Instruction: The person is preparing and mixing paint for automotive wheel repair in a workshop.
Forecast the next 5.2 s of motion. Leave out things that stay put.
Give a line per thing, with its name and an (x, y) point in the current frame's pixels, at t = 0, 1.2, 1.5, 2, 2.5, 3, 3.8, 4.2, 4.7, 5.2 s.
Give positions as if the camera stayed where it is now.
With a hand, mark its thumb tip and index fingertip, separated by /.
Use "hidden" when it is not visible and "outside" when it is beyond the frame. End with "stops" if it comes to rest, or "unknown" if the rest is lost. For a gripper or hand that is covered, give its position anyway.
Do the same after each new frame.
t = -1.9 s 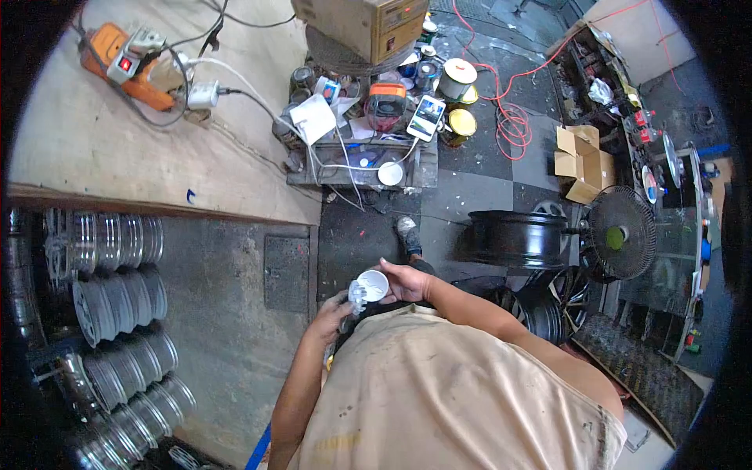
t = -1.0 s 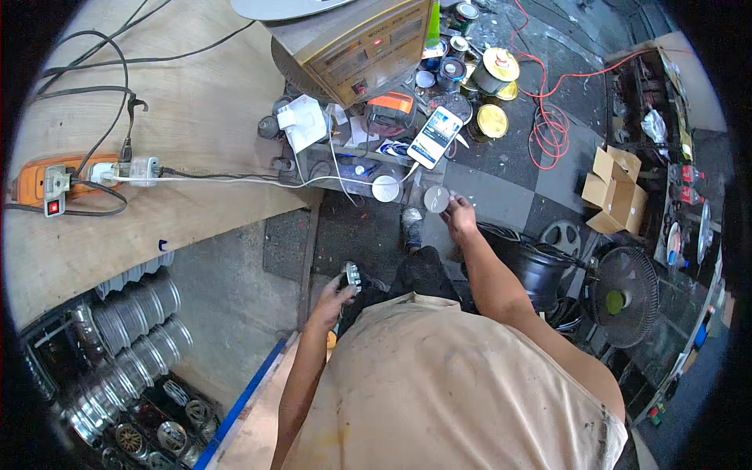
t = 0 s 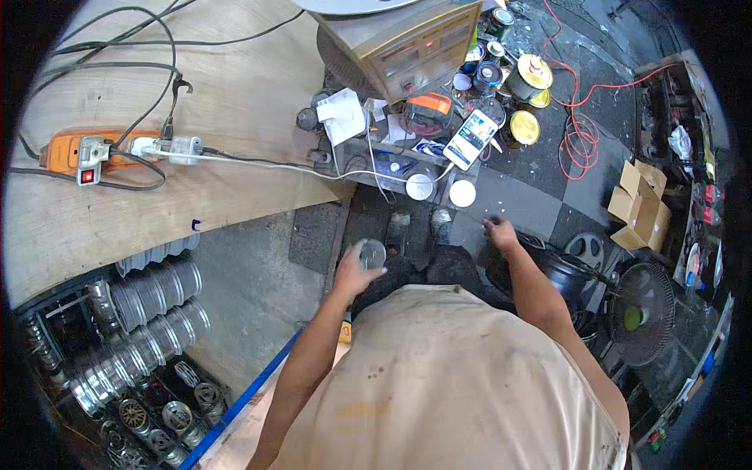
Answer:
round gray wheel center cap: (371, 254) hidden hidden (398, 266) (486, 326) (519, 326) (593, 278) (583, 159) (530, 116) (595, 128)
left hand: (382, 272)/(363, 243) (376, 180)/(356, 160) (368, 181)/(348, 167) (413, 258)/(421, 258) (488, 333)/(491, 327) (524, 335)/(516, 324) (593, 294)/(587, 280) (591, 170)/(578, 158) (542, 124)/(529, 119) (613, 133)/(601, 127)
right hand: (486, 222)/(488, 219) (449, 336)/(452, 335) (450, 326)/(453, 324) (464, 306)/(466, 307) (496, 324)/(495, 323) (515, 334)/(511, 332) (517, 335)/(514, 333) (556, 308)/(552, 307) (623, 250)/(621, 251) (651, 239)/(647, 240)

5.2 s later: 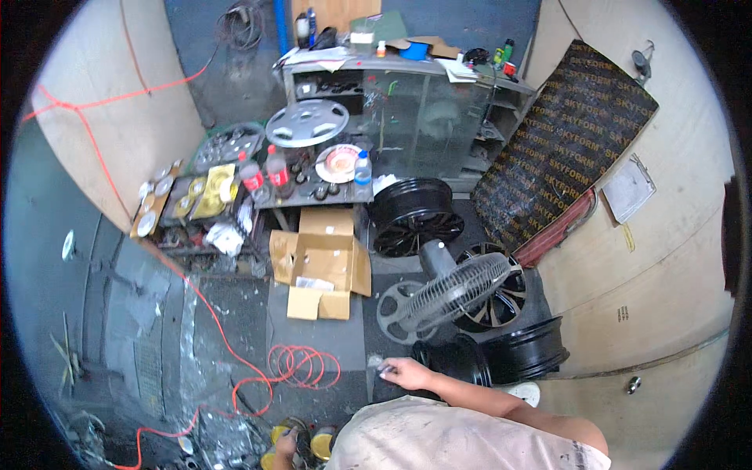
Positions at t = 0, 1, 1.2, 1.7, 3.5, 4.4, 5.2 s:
round gray wheel center cap: (305, 442) (253, 305) (246, 305) (254, 320) hidden hidden hidden
black wheel rim: (415, 216) (415, 216) (415, 216) (415, 216) (421, 173) (436, 141) (436, 141)
left hand: (297, 428)/(297, 432) (255, 298)/(256, 300) (249, 295)/(251, 301) (259, 313)/(259, 317) (230, 316)/(232, 322) (270, 284)/(268, 290) (298, 285)/(298, 291)
right hand: (383, 377)/(382, 371) (342, 262)/(329, 273) (331, 240)/(323, 254) (384, 206)/(389, 213) (399, 221)/(416, 214) (410, 227)/(423, 234) (425, 212)/(438, 219)

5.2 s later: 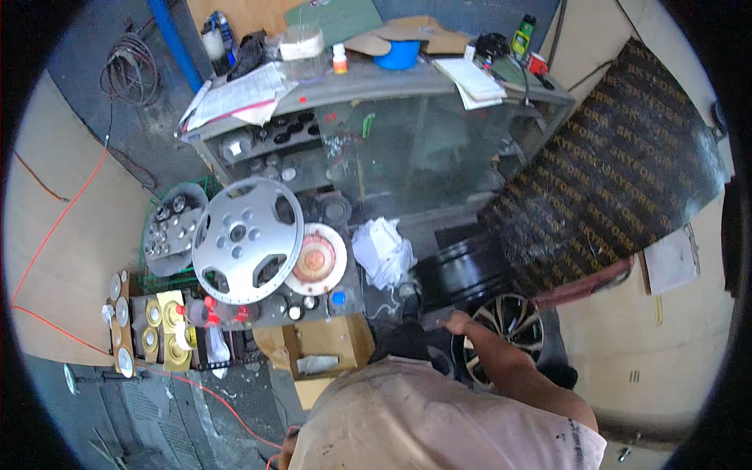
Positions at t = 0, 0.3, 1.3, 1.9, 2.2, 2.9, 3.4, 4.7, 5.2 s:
round gray wheel center cap: hidden hidden (359, 204) (367, 269) (362, 281) (377, 257) (365, 257) (383, 170) (394, 151)
black wheel rim: (462, 270) (478, 237) (475, 239) (463, 246) (460, 251) (480, 252) (488, 254) (498, 197) (498, 197)
left hand: (301, 426)/(303, 425) (271, 438)/(273, 436) (357, 193)/(356, 197) (365, 260)/(365, 256) (361, 273)/(361, 265) (372, 246)/(376, 243) (361, 242)/(364, 240) (375, 162)/(377, 160) (387, 143)/(388, 142)
right hand: (435, 324)/(450, 318) (437, 277)/(446, 273) (471, 276)/(469, 280) (463, 239)/(467, 242) (452, 240)/(456, 245) (466, 252)/(471, 261) (466, 265)/(469, 273) (456, 44)/(452, 39) (447, 24)/(443, 19)

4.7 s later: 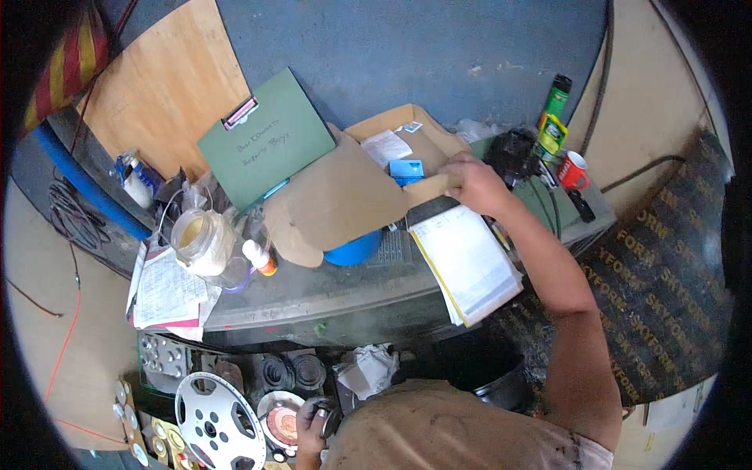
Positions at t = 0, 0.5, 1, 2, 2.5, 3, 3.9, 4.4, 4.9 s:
round gray wheel center cap: (330, 421) (344, 397) (354, 385) (360, 388) (364, 385) (365, 391) (352, 381) (353, 395) (352, 393)
shallow cardboard box with open lid: (405, 155) (403, 147) (401, 131) (400, 130) (397, 126) (399, 115) (410, 164) stops
clear plastic bag of syringes: (474, 129) (474, 129) (474, 129) (474, 129) (474, 129) (474, 129) (474, 129) (471, 121) (447, 67)
left hand: (322, 411)/(325, 402) (335, 386)/(339, 376) (350, 374)/(355, 367) (359, 378)/(363, 373) (366, 374)/(368, 369) (365, 378)/(368, 372) (353, 370)/(358, 364) (352, 390)/(349, 383) (349, 384)/(349, 378)
right hand: (453, 186)/(447, 172) (438, 146)/(431, 133) (423, 117)/(419, 101) (425, 116)/(422, 102) (427, 113)/(423, 101) (418, 103)/(418, 90) (463, 112)/(467, 106) (474, 131)/(478, 122) (452, 64)/(448, 50)

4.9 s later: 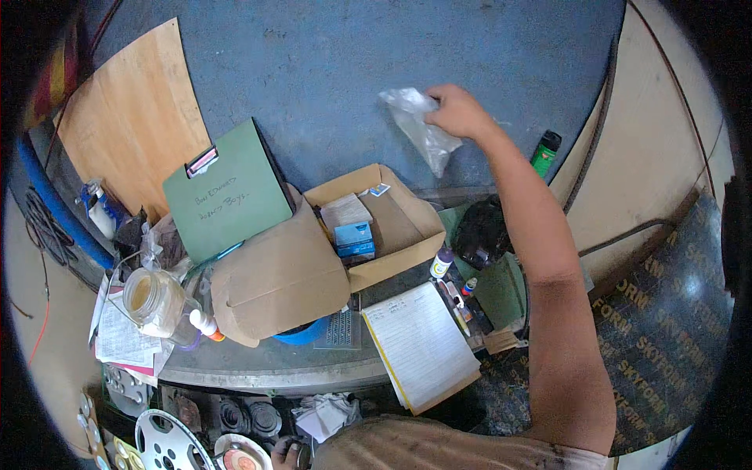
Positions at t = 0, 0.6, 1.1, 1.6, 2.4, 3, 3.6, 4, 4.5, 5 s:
round gray wheel center cap: (301, 455) (300, 460) hidden hidden (298, 461) (372, 244) hidden hidden hidden hidden
clear plastic bag of syringes: (423, 127) (374, 207) (374, 207) (374, 207) (393, 206) (394, 216) (377, 211) (353, 212) stops
white and green syringe wrapper: hidden hidden hidden hidden hidden hidden hidden (202, 194) (265, 448) outside
left hand: (297, 447)/(298, 440) (298, 452)/(299, 446) (297, 454)/(295, 443) (298, 452)/(295, 442) (301, 444)/(295, 430) (399, 256)/(387, 229) (364, 191)/(359, 184) (148, 210)/(162, 193) (269, 457)/(260, 452) outside
right hand: (429, 123)/(427, 105) (379, 167)/(389, 151) (428, 162)/(428, 150) (419, 197)/(423, 192) (428, 179)/(434, 184) (411, 193)/(416, 200) (404, 202)/(401, 188) (392, 209)/(393, 192) (279, 448)/(256, 431) outside

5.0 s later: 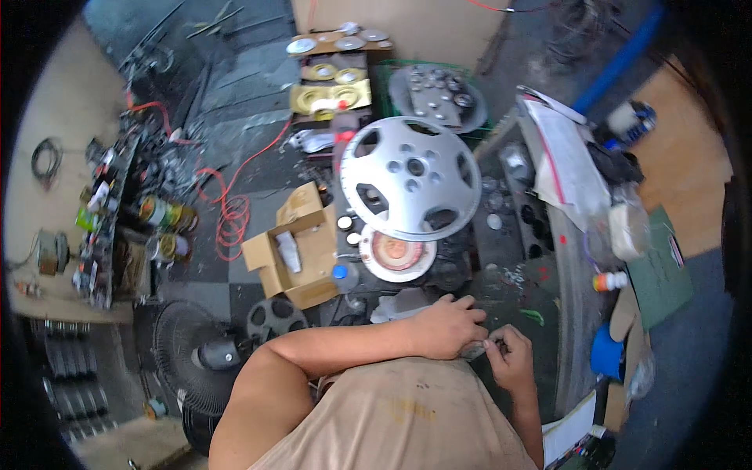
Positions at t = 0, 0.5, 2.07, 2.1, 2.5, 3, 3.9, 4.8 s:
white and green syringe wrapper: (479, 345) (432, 340) (425, 310) (425, 311) (420, 329) (413, 328) (352, 291) hidden
small plastic syringe: hidden hidden hidden hidden hidden hidden (466, 272) (313, 290)
left hand: (474, 350)/(479, 339) (429, 325)/(434, 316) (418, 307)/(417, 307) (418, 308)/(417, 307) (419, 311)/(417, 309) (425, 316)/(420, 316) (333, 305)/(334, 299) (308, 297)/(304, 284)
right hand: (490, 343)/(495, 343) (451, 308)/(447, 317) (430, 321)/(438, 317) (429, 321)/(438, 319) (428, 315)/(434, 321) (444, 306)/(446, 300) (504, 247)/(493, 247) (313, 287)/(329, 302)

